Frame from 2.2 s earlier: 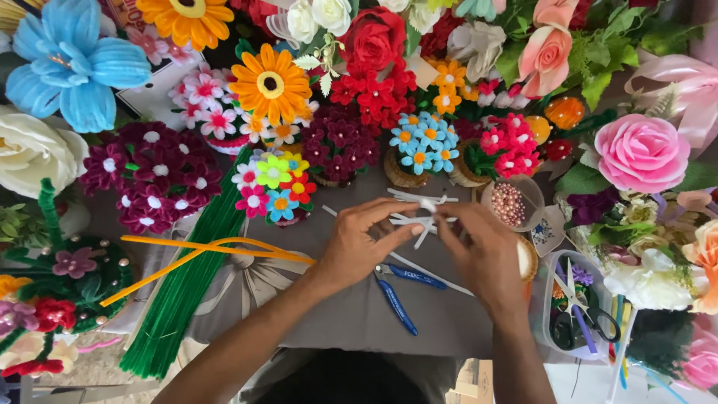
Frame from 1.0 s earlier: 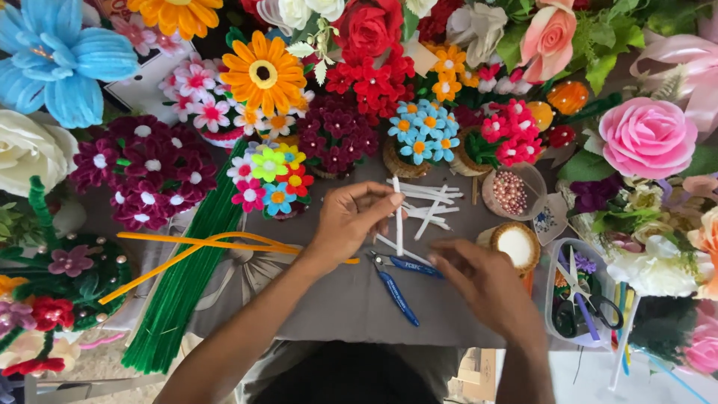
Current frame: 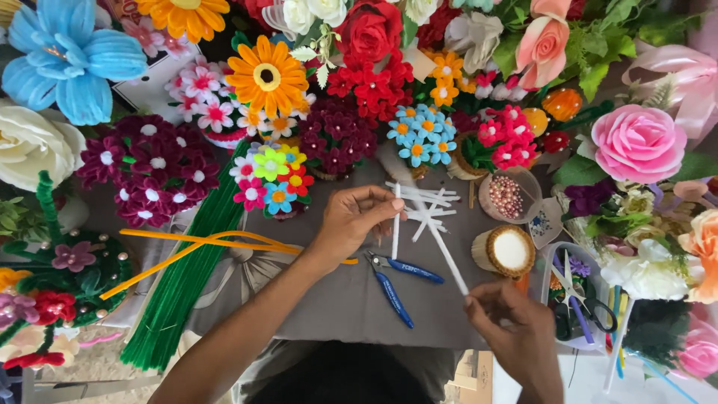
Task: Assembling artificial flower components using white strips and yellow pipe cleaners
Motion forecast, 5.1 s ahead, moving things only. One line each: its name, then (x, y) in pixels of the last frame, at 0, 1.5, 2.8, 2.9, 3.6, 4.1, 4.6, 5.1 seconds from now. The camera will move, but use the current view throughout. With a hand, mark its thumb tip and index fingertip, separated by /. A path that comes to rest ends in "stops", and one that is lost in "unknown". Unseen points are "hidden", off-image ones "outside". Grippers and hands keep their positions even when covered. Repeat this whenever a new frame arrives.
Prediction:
short white pipe cleaner piece: (397, 221) (395, 219) (396, 221) (396, 222) (396, 222) (397, 223) (400, 227) (435, 204)
long white pipe cleaner: (432, 228) (389, 278) (388, 282) (387, 283) (385, 284) (388, 282) (391, 285) (401, 263)
left hand: (399, 204)/(403, 207) (404, 204)/(403, 199) (403, 205)/(404, 199) (403, 206)/(404, 200) (404, 207)/(403, 201) (412, 209)/(412, 204) (416, 212)/(413, 206) (418, 224)/(421, 230)
right hand: (467, 304)/(470, 304) (400, 215)/(403, 224) (401, 217)/(403, 228) (402, 218)/(404, 227) (402, 221)/(405, 232) (416, 205)/(410, 198) (413, 203)/(409, 199) (455, 178)/(447, 179)

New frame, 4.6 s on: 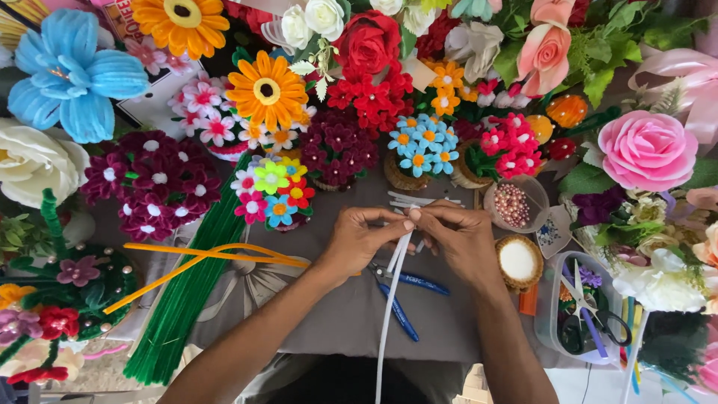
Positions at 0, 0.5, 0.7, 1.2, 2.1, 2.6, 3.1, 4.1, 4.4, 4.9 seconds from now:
blue-handled wire cutters: (399, 288) (399, 288) (399, 288) (399, 288) (399, 288) (399, 288) (399, 288) (450, 290) (437, 270) (434, 259)
short white pipe cleaner piece: (401, 239) (437, 216) (443, 211) (444, 212) (441, 214) (463, 202) hidden hidden hidden hidden
long white pipe cleaner: (389, 302) (398, 278) (399, 272) (394, 267) (392, 267) (388, 264) (373, 248) (378, 245) (383, 241) (381, 239)
left hand: (417, 224)/(414, 217) (419, 236)/(422, 242) (418, 243)/(425, 239) (417, 245)/(422, 241) (415, 245)/(418, 244) (407, 248)/(410, 248) (395, 230)/(399, 230) (401, 228)/(402, 237) stops
right hand: (413, 215)/(410, 211) (456, 189)/(449, 190) (466, 186)/(459, 186) (468, 187)/(460, 185) (465, 189)/(456, 188) (503, 182)/(501, 184) (432, 227)/(451, 207) (448, 304)/(443, 273) (437, 285)/(433, 263) (433, 274)/(429, 253)

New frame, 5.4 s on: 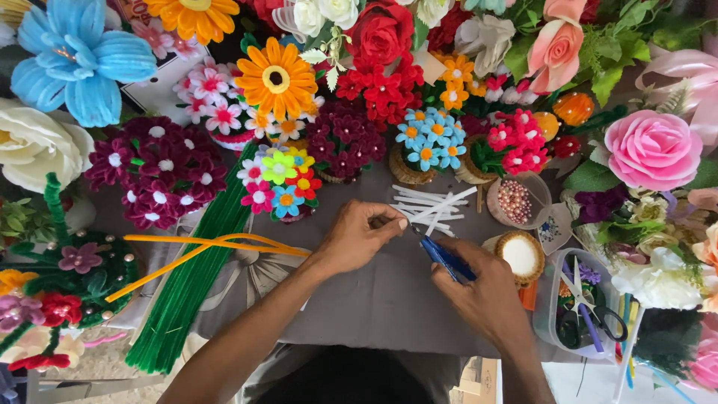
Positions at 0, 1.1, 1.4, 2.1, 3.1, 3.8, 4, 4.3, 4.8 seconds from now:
blue-handled wire cutters: (441, 255) (440, 257) (428, 281) (413, 273) hidden (420, 285) stops
long white pipe cleaner: (385, 231) (385, 227) hidden hidden (385, 271) (446, 237) (445, 236) (457, 248) (431, 270)
left hand: (406, 220)/(406, 230) (406, 220)/(404, 232) (399, 212)/(403, 218) (398, 208)/(406, 210) (391, 188)/(397, 188) (406, 206)/(420, 219) (406, 208)/(419, 218) (419, 223)/(429, 236) (415, 219)/(425, 215)
right hand: (440, 269)/(433, 247) (430, 264)/(432, 251) (417, 294)/(427, 268) (405, 287)/(425, 251) (415, 282)/(381, 272) (488, 253)/(490, 244) (503, 262)/(505, 258) (521, 270)/(523, 263) (476, 253)/(482, 238)

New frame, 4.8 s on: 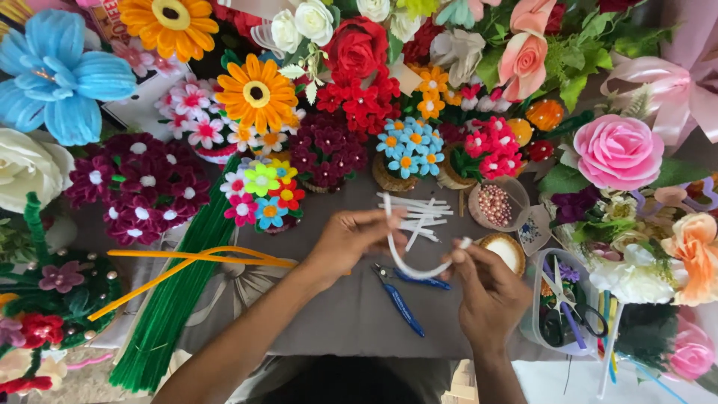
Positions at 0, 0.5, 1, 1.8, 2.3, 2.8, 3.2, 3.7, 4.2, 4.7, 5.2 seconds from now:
long white pipe cleaner: (413, 274) (390, 281) (383, 299) (410, 288) (410, 274) (410, 274) (402, 254) (392, 243) (387, 232) (382, 227) (381, 225)
left hand: (396, 224)/(406, 220) (404, 241)/(408, 236) (412, 257)/(415, 261) (405, 240)/(406, 227) (397, 224)/(393, 212) (400, 224)/(396, 213) (385, 204)/(382, 198) (379, 199)/(378, 196) (368, 196)/(369, 196) (364, 195)/(364, 195) (363, 193)/(363, 194)
right hand: (456, 255)/(461, 241) (414, 236)/(413, 230) (412, 248)/(410, 244) (404, 244)/(403, 237) (403, 241)/(397, 231) (404, 238)/(396, 230) (373, 243)/(392, 212) (386, 237)/(387, 225) (388, 240)/(391, 230) (392, 247)/(394, 237) (394, 249)/(395, 240)

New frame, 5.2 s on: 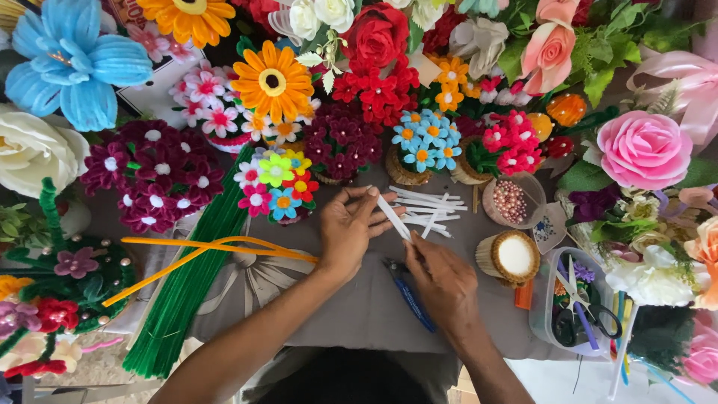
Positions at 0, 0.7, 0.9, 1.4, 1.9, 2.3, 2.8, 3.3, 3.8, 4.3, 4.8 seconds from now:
blue-handled wire cutters: (408, 290) (408, 290) (408, 290) (408, 290) (408, 290) (436, 286) (432, 254) stops
long white pipe cleaner: (395, 220) (413, 225) (417, 251) (437, 245) (404, 216) (405, 207) (410, 208) stops
left hand: (378, 187)/(376, 187) (396, 204)/(387, 180) (425, 241)/(425, 227) (428, 249)/(431, 248) (408, 215)/(410, 222) (401, 209)/(406, 213) (407, 213)/(410, 214) stops
right hand: (408, 244)/(409, 236) (430, 253)/(433, 238) (438, 270)/(435, 258) (439, 254)/(439, 250) (411, 314)/(433, 265) (429, 312)/(438, 275) (448, 260)/(409, 267) (451, 261)/(412, 256) (450, 250)/(410, 253) (449, 250)/(408, 253) (449, 253)/(412, 259)

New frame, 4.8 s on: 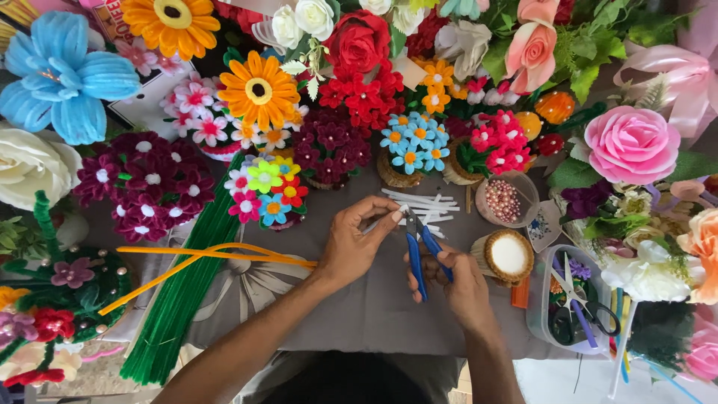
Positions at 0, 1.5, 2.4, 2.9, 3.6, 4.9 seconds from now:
blue-handled wire cutters: (423, 248) (398, 280) stops
long white pipe cleaner: (404, 209) (400, 209) (404, 215) (406, 219) (404, 225) (367, 203)
left hand: (398, 215)/(402, 212) (401, 217)/(398, 210) (400, 220)/(401, 212) (399, 225)/(404, 219) (393, 226)/(402, 225) (285, 301)/(284, 303)
right hand: (441, 252)/(404, 260) (410, 242)/(417, 222) (413, 217)/(412, 216) (413, 220)/(414, 220) (412, 229)/(411, 226) (327, 279)/(327, 272)

